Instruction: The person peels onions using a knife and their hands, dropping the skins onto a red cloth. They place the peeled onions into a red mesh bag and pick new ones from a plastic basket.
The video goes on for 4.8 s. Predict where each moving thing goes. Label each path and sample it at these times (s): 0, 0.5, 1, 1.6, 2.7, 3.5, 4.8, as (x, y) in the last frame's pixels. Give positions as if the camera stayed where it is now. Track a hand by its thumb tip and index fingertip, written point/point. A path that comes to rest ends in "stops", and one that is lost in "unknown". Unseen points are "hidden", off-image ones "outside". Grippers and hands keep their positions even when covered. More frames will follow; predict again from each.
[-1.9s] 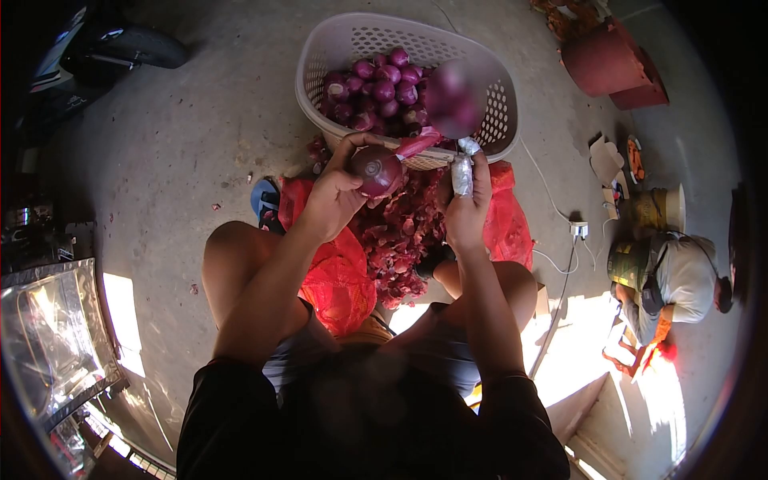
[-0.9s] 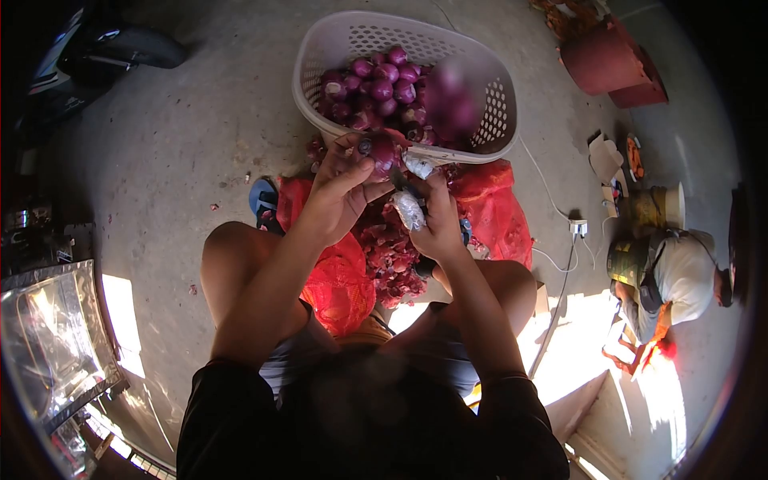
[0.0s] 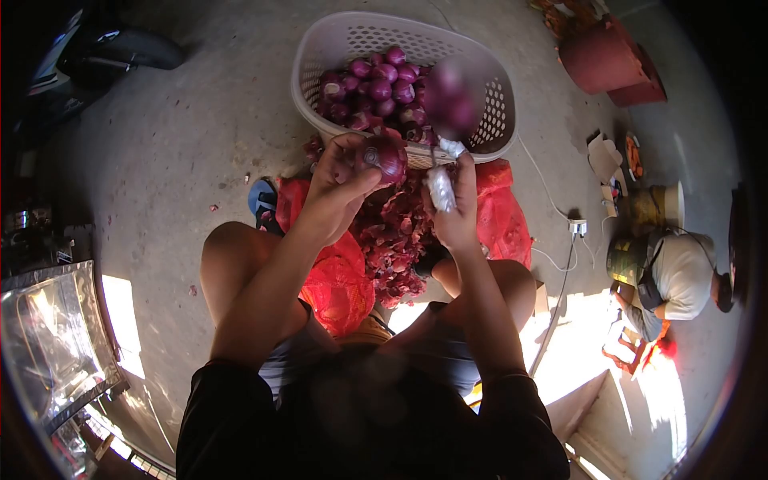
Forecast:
small knife: (433, 160) (404, 175) (413, 176) (423, 158) (405, 179) stops
left hand: (376, 175)/(367, 139) (380, 181)/(363, 142) (383, 184)/(368, 139) (385, 187)/(369, 137) (364, 157)/(378, 136) (373, 168)/(370, 130) (371, 163)/(374, 139)
right hand: (426, 180)/(437, 147) (405, 193)/(414, 159) (412, 193)/(422, 152) (420, 182)/(426, 150) (406, 206)/(413, 169) (406, 197)/(419, 155) (405, 206)/(412, 165)

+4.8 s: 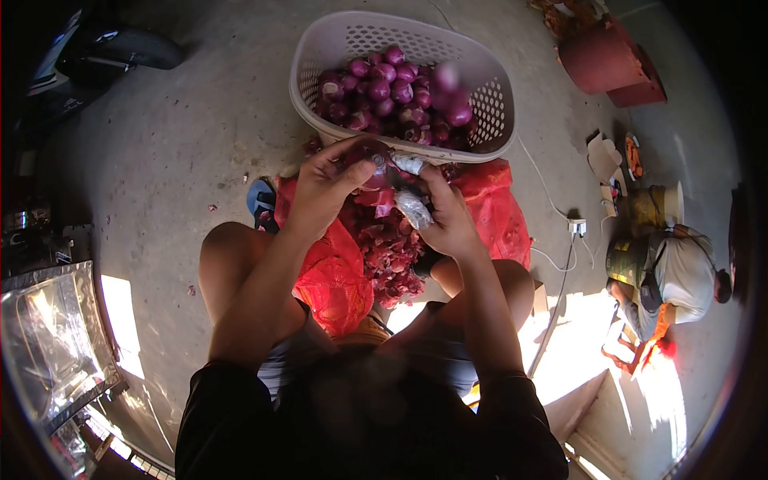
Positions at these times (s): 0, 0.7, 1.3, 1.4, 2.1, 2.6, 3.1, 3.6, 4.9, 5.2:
red onion: (370, 164) (370, 167) (369, 164) (368, 164) (366, 163) (368, 158) (368, 163) (371, 168) (381, 183) (370, 169)
small knife: (400, 182) (400, 187) (398, 178) (397, 178) (398, 183) (394, 177) (401, 189) (400, 195) (417, 200) (397, 194)
left hand: (369, 164)/(372, 139) (373, 172)/(374, 144) (369, 169)/(370, 141) (369, 169)/(370, 141) (364, 165)/(365, 138) (378, 172)/(373, 139) (371, 172)/(369, 140) (374, 181)/(377, 145) (361, 175)/(388, 156) (373, 180)/(374, 143)
right hand: (403, 207)/(410, 165) (404, 207)/(407, 163) (398, 199)/(402, 163) (397, 196)/(401, 160) (401, 201)/(408, 158) (394, 203)/(397, 166) (408, 204)/(405, 178) (408, 210)/(402, 187) (423, 218)/(421, 183) (402, 217)/(410, 175)

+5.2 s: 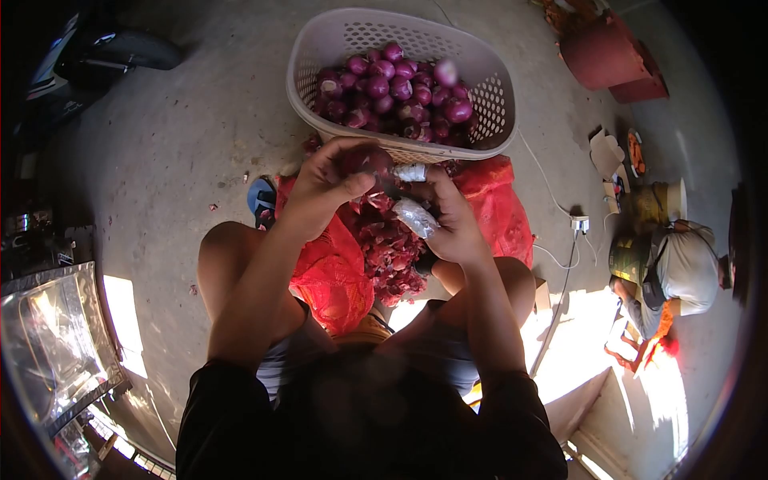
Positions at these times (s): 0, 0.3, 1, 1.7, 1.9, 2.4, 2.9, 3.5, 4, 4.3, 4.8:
red onion: (366, 167) (364, 160) (360, 157) (360, 161) (363, 164) (373, 170) (361, 154) (364, 164) (354, 149) stops
small knife: (394, 192) (386, 182) (386, 172) (393, 179) (392, 171) (412, 147) (385, 179) (409, 144) (385, 178) (382, 172) (409, 164)
left hand: (369, 178)/(370, 141) (375, 181)/(360, 135) (370, 173)/(358, 135) (371, 180)/(362, 135) (374, 188)/(368, 140) (374, 192)/(371, 140) (368, 176)/(350, 138) (350, 178)/(360, 134) (333, 155)/(354, 132) (347, 155)/(363, 136) (333, 146)/(353, 135)
right hand: (400, 215)/(407, 173) (391, 208)/(399, 166) (396, 197)/(394, 164) (393, 200)/(407, 151) (397, 192)/(400, 157) (415, 166)/(422, 137) (389, 207)/(401, 163) (413, 165)/(417, 141) (384, 202)/(405, 157) (387, 199)/(395, 164) (409, 181)/(424, 145)

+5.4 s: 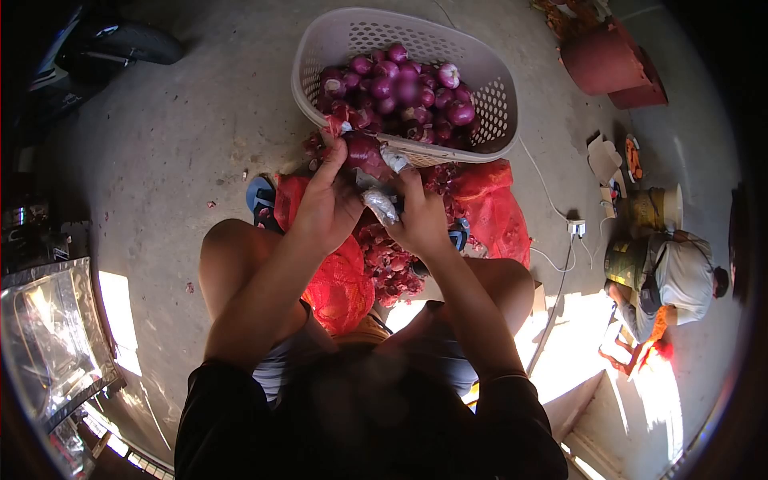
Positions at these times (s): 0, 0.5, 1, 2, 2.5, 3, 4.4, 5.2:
small knife: (366, 181) (400, 172) (376, 188) (394, 182) (384, 179) (388, 182) (393, 177) (420, 160)
left hand: (335, 140)/(366, 140) (335, 142)/(362, 138) (334, 143)/(368, 141) (334, 149)/(367, 145) (335, 147)/(364, 144) (341, 148)/(366, 144) (350, 151)/(371, 146) (346, 151)/(371, 149)
right hand: (375, 208)/(394, 163) (402, 191)/(429, 147) (382, 209)/(392, 168) (398, 202)/(418, 163) (396, 200)/(401, 170) (393, 205)/(411, 164) (391, 205)/(408, 167) (410, 188)/(428, 151)

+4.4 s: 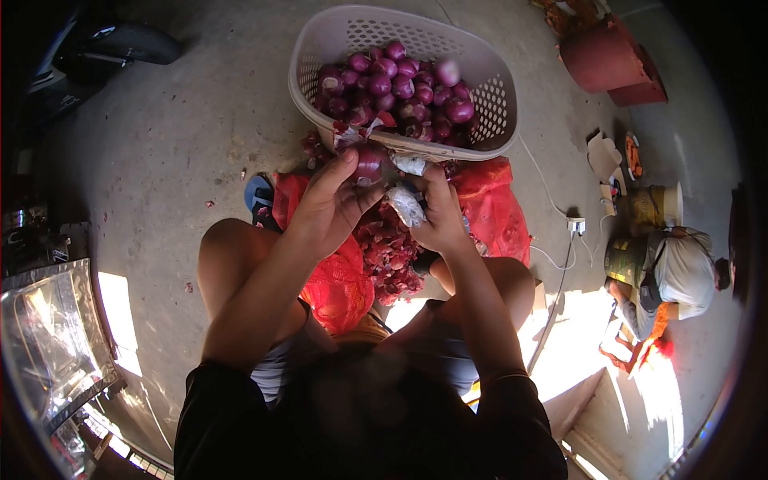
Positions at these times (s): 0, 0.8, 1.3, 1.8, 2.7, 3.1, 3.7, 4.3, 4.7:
small knife: (391, 176) (419, 159) (391, 183) (387, 204) (388, 190) (395, 180) (387, 179) (400, 182) (388, 177)
left hand: (346, 150)/(369, 145) (343, 150)/(368, 148) (341, 147)/(366, 145) (352, 153)/(368, 149) (350, 146)/(372, 150) (351, 148)/(374, 152) (362, 161)/(367, 143) stops
right hand: (389, 204)/(407, 166) (408, 188)/(427, 149) (399, 212)/(408, 163) (397, 225)/(403, 176) (397, 215)/(409, 168) (400, 209)/(409, 167) (397, 207)/(412, 164) (404, 204)/(413, 165) (395, 208)/(404, 167)

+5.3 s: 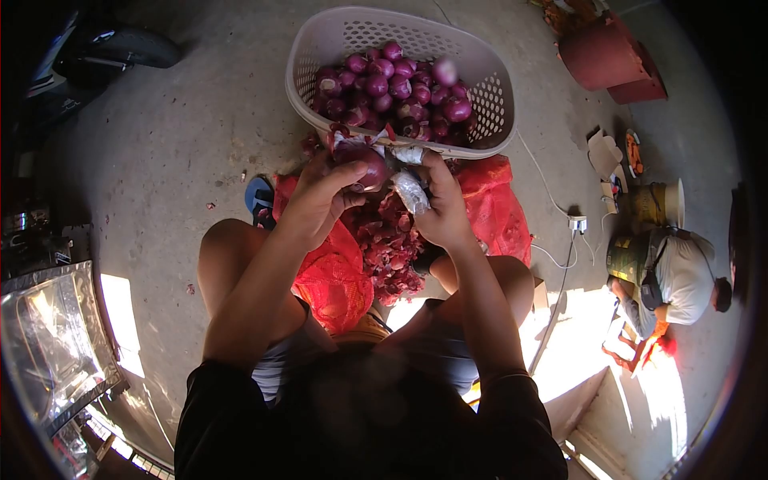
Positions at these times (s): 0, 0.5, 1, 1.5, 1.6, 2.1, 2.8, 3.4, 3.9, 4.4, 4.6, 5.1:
red onion: (361, 167) (358, 161) (367, 175) (365, 180) (362, 180) (357, 187) (347, 197) (350, 188) (357, 181) (358, 178) (362, 171) (359, 163)
small knife: (392, 163) (403, 178) (398, 167) (381, 164) (376, 166) (375, 181) (361, 192) (389, 161) (376, 177) (382, 164) (395, 156) (420, 151)
left hand: (357, 164)/(362, 145) (342, 157)/(362, 150) (353, 172)/(367, 155) (352, 164)/(368, 153) (350, 163)/(368, 153) (348, 168)/(365, 150) (322, 172)/(340, 160) (325, 160)/(357, 152) (343, 168)/(345, 144) (353, 175)/(353, 146) (358, 176)/(351, 141) (327, 145)/(355, 139)
right hand: (396, 190)/(403, 156) (403, 198)/(421, 151) (402, 192)/(407, 152) (394, 192)/(397, 155) (390, 192)/(394, 152) (380, 205)/(386, 154) (369, 218)/(370, 180) (386, 186)/(388, 157) (378, 203)/(386, 156) (382, 187)/(384, 156) (393, 180)/(396, 152) (421, 168)/(444, 137)

